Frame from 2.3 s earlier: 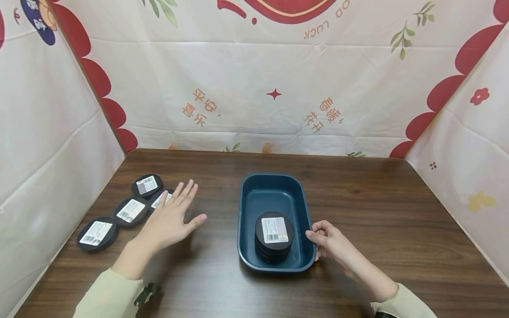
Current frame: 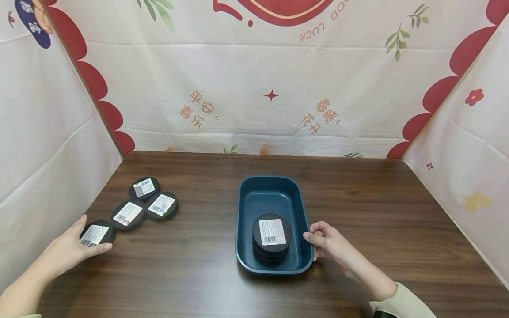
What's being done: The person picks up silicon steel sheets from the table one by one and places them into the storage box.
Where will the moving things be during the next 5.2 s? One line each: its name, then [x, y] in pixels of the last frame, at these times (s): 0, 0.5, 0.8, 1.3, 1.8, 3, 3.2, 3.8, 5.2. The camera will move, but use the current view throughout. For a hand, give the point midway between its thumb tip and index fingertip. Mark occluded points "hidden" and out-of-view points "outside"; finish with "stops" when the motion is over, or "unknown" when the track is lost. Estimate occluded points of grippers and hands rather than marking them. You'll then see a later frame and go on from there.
black round sheet with barcode label: [96, 236] [95, 237] [95, 237] [95, 238] [90, 234] [139, 207] [149, 203] [181, 190] [243, 186]
left hand: [104, 227] [100, 233] [100, 234] [101, 235] [100, 233] [150, 205] [159, 200] [191, 190] [251, 186]

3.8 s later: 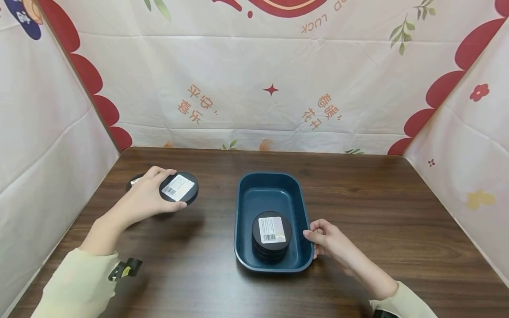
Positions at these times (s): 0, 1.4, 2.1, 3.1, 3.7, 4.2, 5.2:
black round sheet with barcode label: [179, 188] [242, 183] [263, 189] [268, 202] stops
left hand: [189, 188] [250, 183] [271, 188] [276, 200] [273, 202] [273, 202] [275, 196]

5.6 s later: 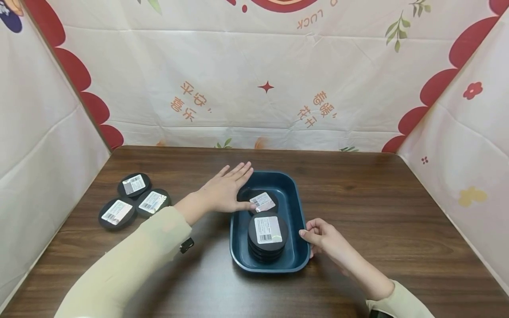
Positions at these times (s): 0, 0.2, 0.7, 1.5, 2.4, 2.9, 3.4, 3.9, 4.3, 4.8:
left hand: [262, 187] [259, 187] [248, 190] [226, 194] [184, 191] [152, 195] [130, 203] [127, 210] [125, 213] [126, 215]

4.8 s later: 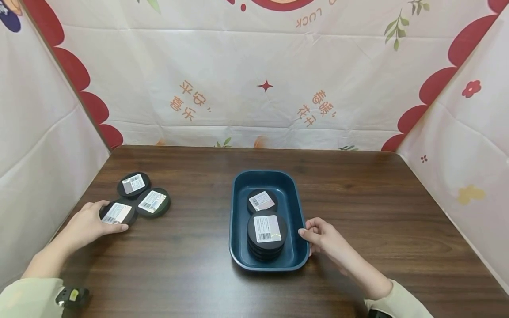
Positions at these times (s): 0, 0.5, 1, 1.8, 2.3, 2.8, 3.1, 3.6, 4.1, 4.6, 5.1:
black round sheet with barcode label: [117, 214] [115, 210] [120, 204] [157, 189] [183, 181] [197, 175] [206, 174] [227, 174] [247, 178] [261, 184] [264, 193]
left hand: [125, 215] [125, 209] [131, 203] [169, 187] [193, 181] [207, 175] [217, 174] [237, 174] [256, 177] [270, 184] [274, 192]

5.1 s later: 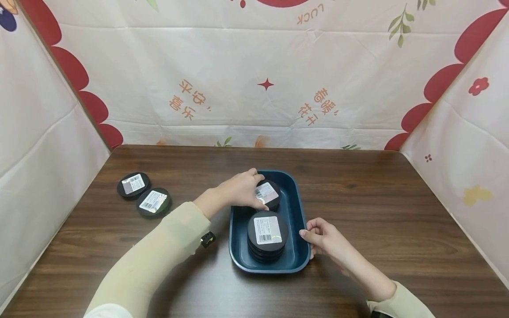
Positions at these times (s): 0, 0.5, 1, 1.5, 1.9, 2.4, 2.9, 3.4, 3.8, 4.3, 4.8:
left hand: [274, 192] [273, 195] [270, 195] [270, 196] [270, 195] [275, 191] [263, 187] [249, 182] unknown

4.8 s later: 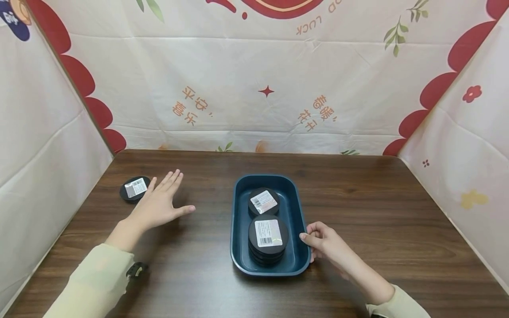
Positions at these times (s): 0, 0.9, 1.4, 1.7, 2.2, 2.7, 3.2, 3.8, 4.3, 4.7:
black round sheet with barcode label: [156, 205] [156, 205] [159, 205] [158, 205] [159, 208] [160, 210] [165, 209] [174, 202] [187, 197] [200, 193]
left hand: [195, 191] [168, 202] [167, 205] [168, 205] [168, 207] [170, 209] [174, 209] [184, 202] [198, 197] [212, 192]

